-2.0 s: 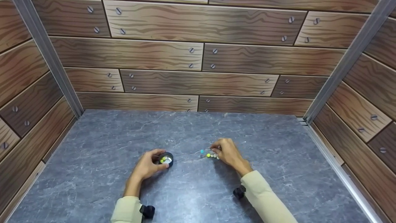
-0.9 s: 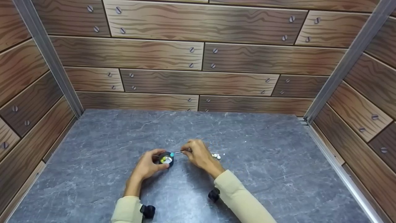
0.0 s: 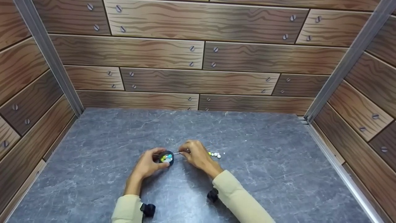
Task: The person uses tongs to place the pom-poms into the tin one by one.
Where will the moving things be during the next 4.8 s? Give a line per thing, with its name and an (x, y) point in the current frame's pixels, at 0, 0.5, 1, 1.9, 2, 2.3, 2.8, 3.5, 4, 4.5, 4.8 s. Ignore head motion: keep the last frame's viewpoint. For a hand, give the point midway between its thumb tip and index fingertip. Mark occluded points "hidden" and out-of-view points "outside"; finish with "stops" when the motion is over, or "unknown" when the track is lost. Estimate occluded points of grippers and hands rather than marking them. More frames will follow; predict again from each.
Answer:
small metal tongs: (179, 152) (184, 152) (196, 148) (217, 150) (219, 150) (220, 151) (220, 152) (219, 152) (218, 151) (214, 150) (212, 149)
right hand: (186, 154) (189, 154) (200, 151) (222, 152) (223, 152) (225, 153) (225, 154) (224, 154) (223, 153) (220, 153) (217, 152)

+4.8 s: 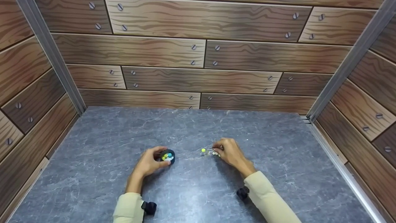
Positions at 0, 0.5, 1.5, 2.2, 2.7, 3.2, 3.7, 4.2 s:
small metal tongs: (213, 148) (208, 148) (197, 149) (191, 151) (188, 151) (185, 152) (183, 153) (181, 154)
yellow pom-pom: (204, 151) (199, 150) (187, 151) (182, 153) (179, 153) (176, 154) (173, 155) (171, 157)
right hand: (219, 151) (214, 150) (203, 151) (198, 152) (195, 152) (192, 153) (190, 154) (188, 155)

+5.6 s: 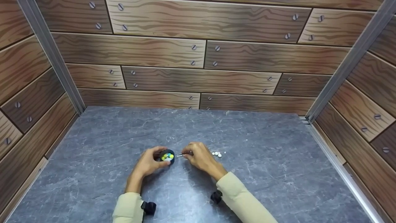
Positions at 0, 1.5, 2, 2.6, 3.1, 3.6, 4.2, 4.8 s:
small metal tongs: (183, 155) (208, 150) (224, 151) (230, 153) (231, 155) (230, 153) (226, 151) (215, 149)
white pom-pom: (220, 155) (220, 155) (220, 155) (220, 155) (220, 155) (220, 155) (216, 153) (205, 150)
right hand: (189, 156) (212, 152) (227, 154) (234, 155) (235, 157) (235, 156) (230, 153) (221, 151)

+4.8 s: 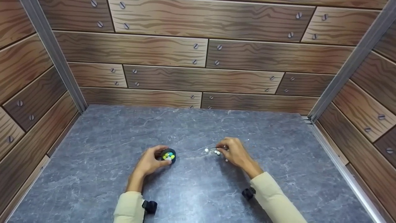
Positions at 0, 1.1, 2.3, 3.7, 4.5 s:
small metal tongs: (217, 148) (194, 147) (179, 152) (205, 148) (225, 150)
white pom-pom: (207, 150) (183, 149) (169, 155) stops
right hand: (222, 150) (200, 149) (186, 153) (209, 150) (229, 153)

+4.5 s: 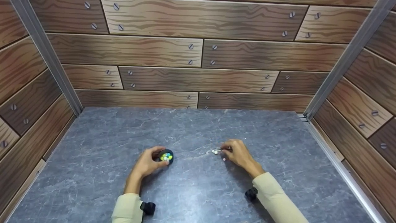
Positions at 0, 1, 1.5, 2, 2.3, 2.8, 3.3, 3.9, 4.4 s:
small metal tongs: (223, 149) (225, 151) (226, 150) (226, 151) (225, 150) (224, 151) (224, 151) (215, 148) (204, 150)
small white pom-pom: (213, 151) (213, 151) (213, 151) (213, 151) (213, 151) (213, 151) (216, 152) (206, 150) (195, 152)
right hand: (227, 152) (230, 153) (231, 153) (231, 153) (230, 153) (229, 153) (229, 153) (220, 151) (209, 152)

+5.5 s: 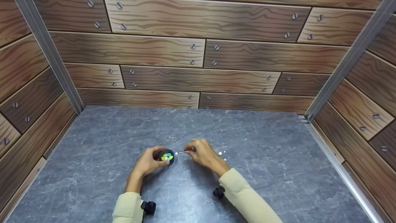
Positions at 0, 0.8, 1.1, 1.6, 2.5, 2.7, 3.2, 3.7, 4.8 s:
small metal tongs: (186, 151) (179, 152) (178, 152) (177, 153) (192, 148) (201, 147) (214, 146) (226, 148) (232, 151)
small white pom-pom: (176, 153) (169, 155) (169, 155) (168, 157) hidden hidden hidden hidden hidden
right hand: (191, 153) (185, 154) (184, 155) (184, 155) (195, 151) (205, 150) (217, 149) (228, 150) (235, 154)

